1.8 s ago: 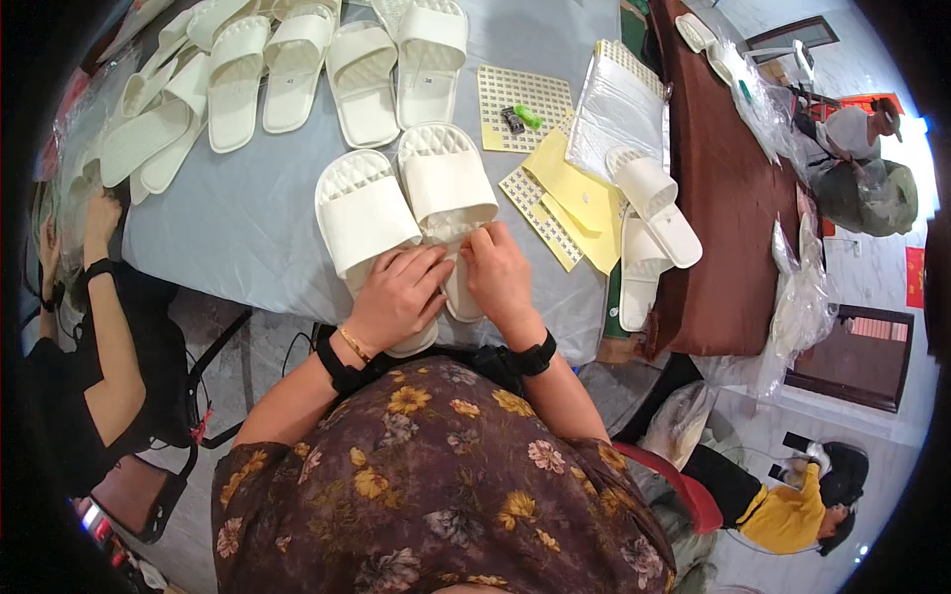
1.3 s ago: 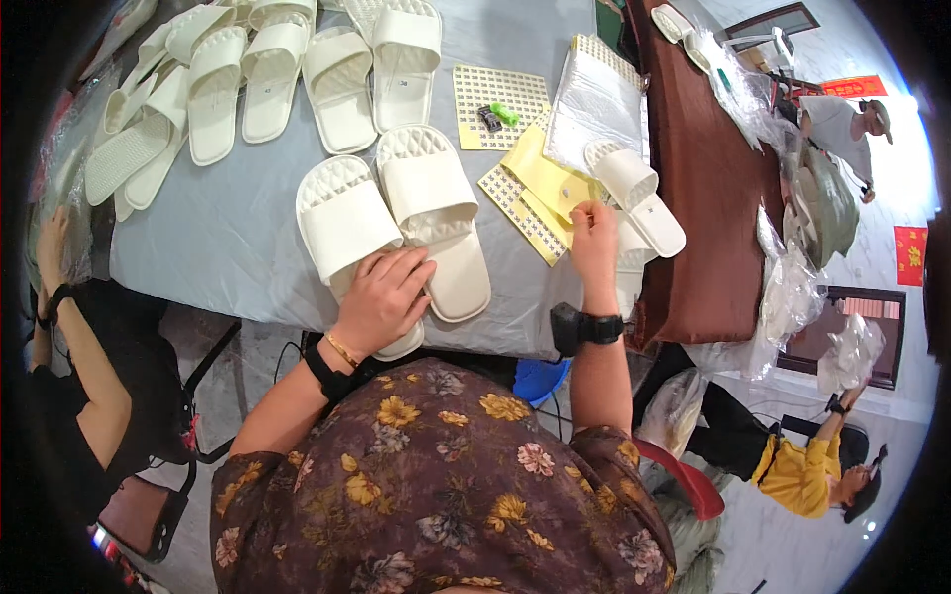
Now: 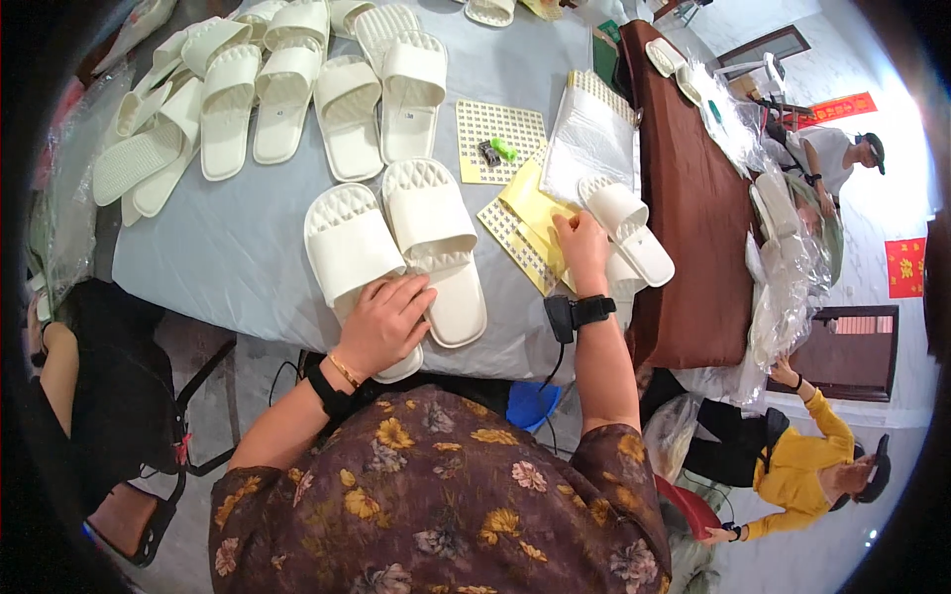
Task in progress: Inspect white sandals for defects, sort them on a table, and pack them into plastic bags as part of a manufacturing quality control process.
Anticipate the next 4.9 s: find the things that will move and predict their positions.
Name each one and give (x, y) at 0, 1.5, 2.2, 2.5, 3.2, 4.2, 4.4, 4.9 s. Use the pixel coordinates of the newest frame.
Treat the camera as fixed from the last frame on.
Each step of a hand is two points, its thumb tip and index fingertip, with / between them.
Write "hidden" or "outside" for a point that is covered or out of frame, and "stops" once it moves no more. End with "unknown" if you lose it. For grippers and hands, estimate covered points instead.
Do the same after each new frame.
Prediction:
small size sticker: hidden (457, 287) (436, 300) (433, 298) (437, 298) (455, 277) (452, 275) hidden
left hand: (425, 322)/(430, 291) (427, 320)/(431, 291) (428, 303)/(425, 301) (426, 303)/(425, 301) (430, 304)/(427, 301) (430, 318)/(434, 298) (434, 314)/(437, 297) (441, 319)/(444, 286)
right hand: (558, 219)/(568, 225) (466, 292)/(458, 288) (443, 305)/(442, 299) (435, 304)/(436, 304) (441, 300)/(441, 302) (461, 279)/(464, 277) (458, 276)/(461, 276) (459, 275)/(469, 272)

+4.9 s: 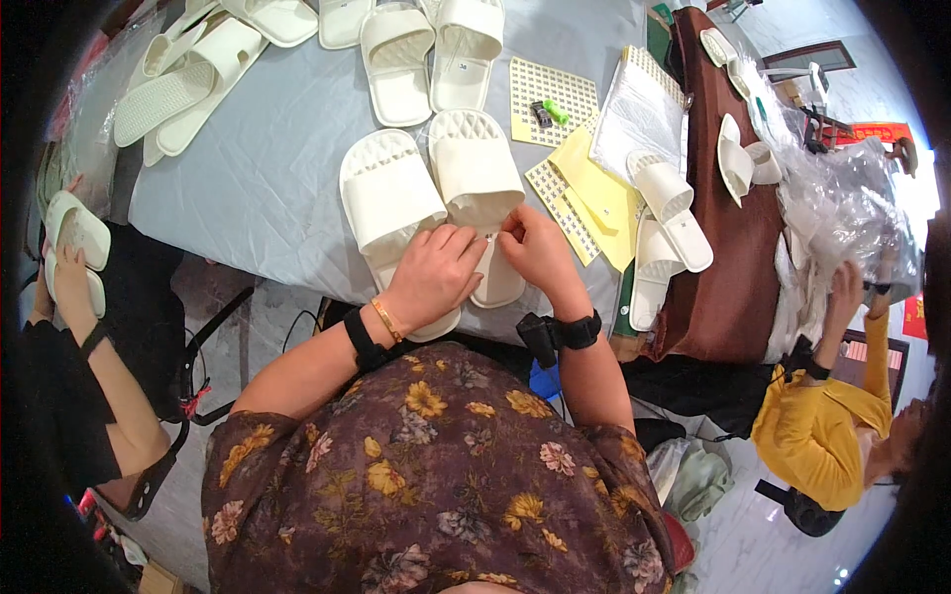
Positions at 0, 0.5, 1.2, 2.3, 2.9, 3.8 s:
right hand: (499, 234)/(508, 232) (495, 227)/(507, 231) (513, 229)/(510, 232) (555, 357)/(558, 363) (590, 259)/(586, 263) (605, 211)/(607, 207)

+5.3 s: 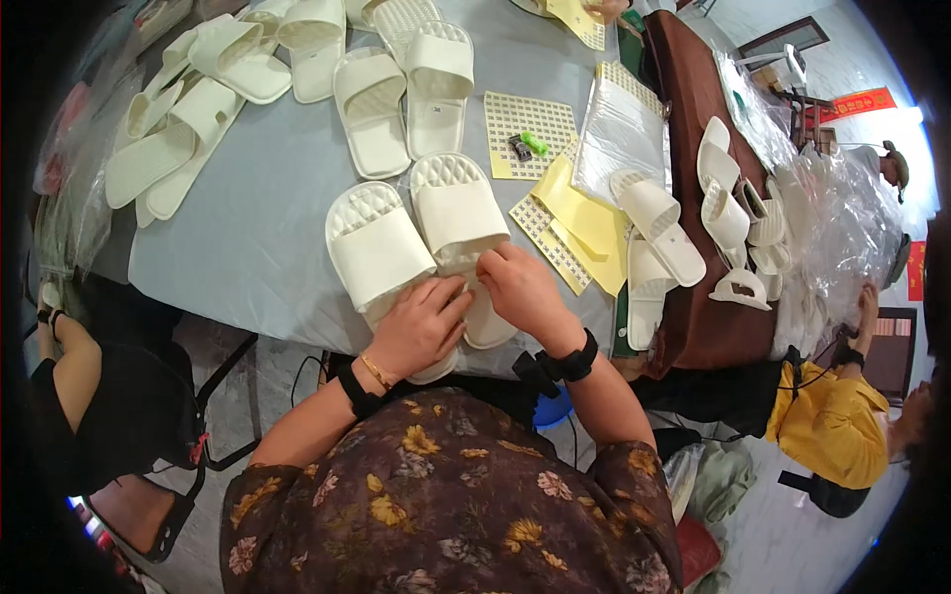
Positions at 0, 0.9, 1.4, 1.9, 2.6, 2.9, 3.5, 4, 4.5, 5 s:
white slide sandal: (383, 266) (383, 266) (383, 266) (383, 266) (362, 251) (368, 244) (220, 110) (204, 85) stops
white slide sandal: (464, 235) (464, 235) (464, 235) (464, 235) (455, 244) (452, 241) (306, 96) (273, 104) stops
left hand: (461, 325)/(470, 294) (464, 322)/(473, 292) (462, 324)/(467, 297) (472, 292)/(454, 241) (446, 299)/(427, 251) (456, 277)/(426, 241) (295, 120)/(273, 102) (508, 373)/(546, 286) outside outside
right hand: (487, 278)/(488, 275) (488, 273)/(488, 254) (534, 269)/(531, 266) (537, 257)/(535, 253) (524, 265)/(521, 259) (522, 267)/(519, 262) (523, 264)/(520, 259) (522, 269)/(519, 265) (516, 263)/(514, 257) (656, 259)/(657, 250)

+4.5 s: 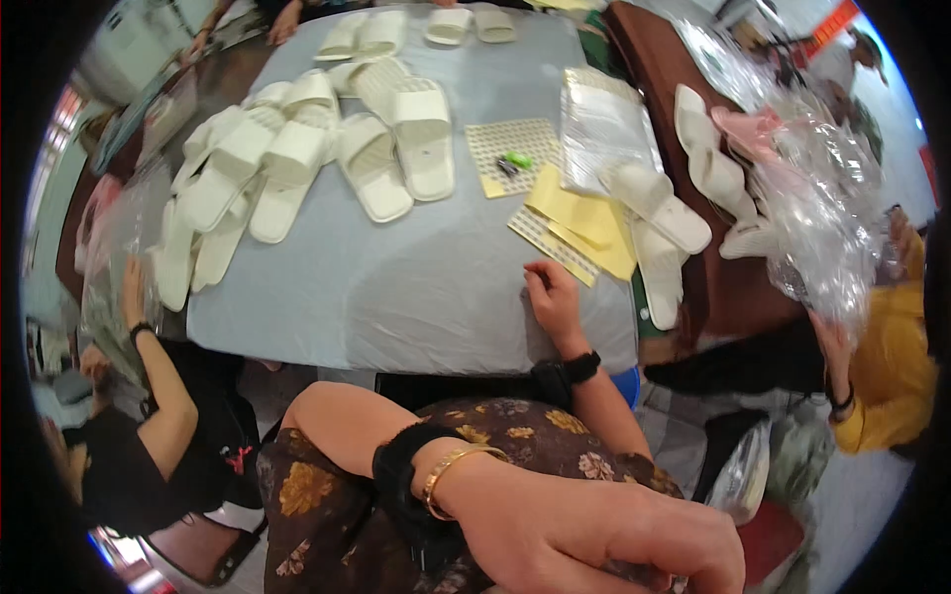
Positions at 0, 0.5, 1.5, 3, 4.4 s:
white slide sandal: hidden hidden (750, 261) (397, 298) (400, 282)
white slide sandal: hidden hidden (740, 209) (457, 272) (457, 272)
left hand: outside outside (351, 337)/(362, 324) (402, 326)/(384, 290) (489, 335)/(482, 310)
right hand: (529, 274)/(528, 269) (660, 240)/(659, 231) (772, 210)/(766, 215) (478, 239)/(471, 211) (497, 293)/(495, 290)

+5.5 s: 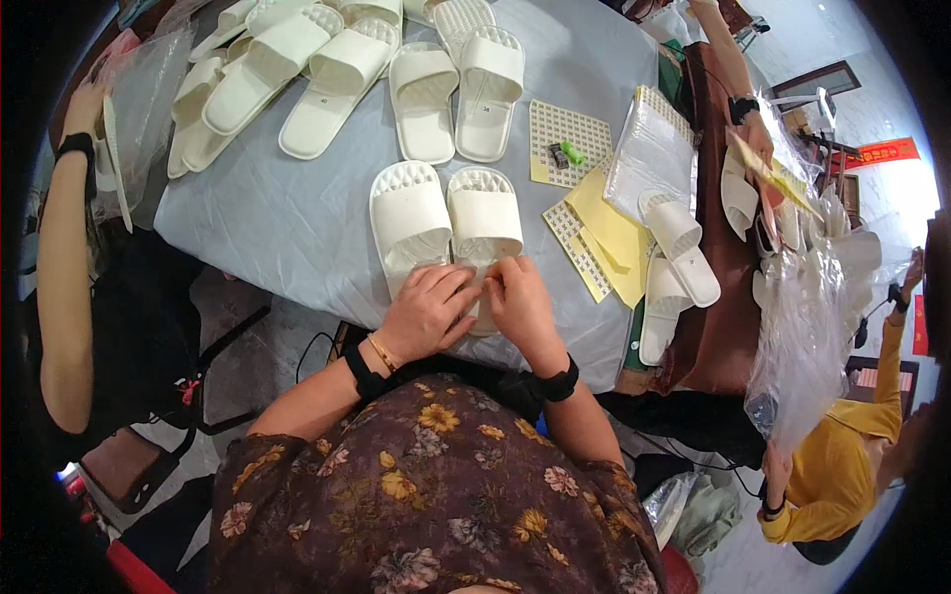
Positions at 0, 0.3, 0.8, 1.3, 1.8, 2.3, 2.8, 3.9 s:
white slide sandal: (412, 233) (412, 233) (412, 233) (413, 227) (326, 118) (324, 92) stops
white slide sandal: (486, 235) (486, 235) (486, 235) (484, 240) (406, 144) (383, 99) stops
white slide sandal: (737, 193) (737, 193) (737, 193) (737, 193) (737, 193) (737, 193) (735, 187) (595, 306)
left hand: (471, 318)/(477, 288) (470, 321)/(476, 289) (459, 310)/(465, 284) (487, 285)/(465, 242) (405, 184)/(372, 147) (378, 222)/(376, 183) (400, 267)/(392, 235) (445, 253)/(418, 197)
right hand: (489, 280)/(494, 276) (493, 275)/(500, 266) (506, 264)/(511, 263) (509, 275)/(512, 270) (513, 270)/(514, 266) (608, 274)/(609, 268) (720, 218)/(728, 213) (711, 267)/(708, 253)

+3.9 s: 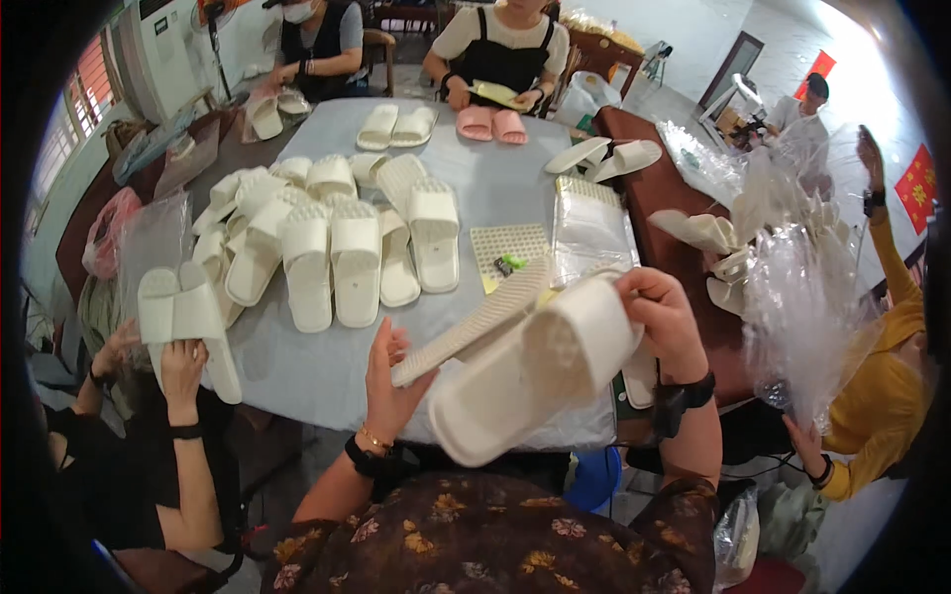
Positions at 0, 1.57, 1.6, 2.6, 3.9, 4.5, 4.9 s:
white slide sandal: (475, 324) (426, 369) (426, 368) (408, 362) stops
white slide sandal: (535, 367) (486, 366) (486, 367) (463, 351) stops
left hand: (429, 367)/(397, 329) (460, 423)/(461, 405) (465, 423)/(468, 404) (471, 422)/(474, 397) (475, 421)/(476, 397) (470, 422)/(472, 398) (463, 421)/(466, 398)
right hand: (625, 301)/(617, 292) (516, 372)/(515, 360) (517, 377)/(515, 364) (488, 391)/(482, 381) (488, 385)/(486, 382) (479, 375)/(485, 371) (485, 371)/(487, 367)

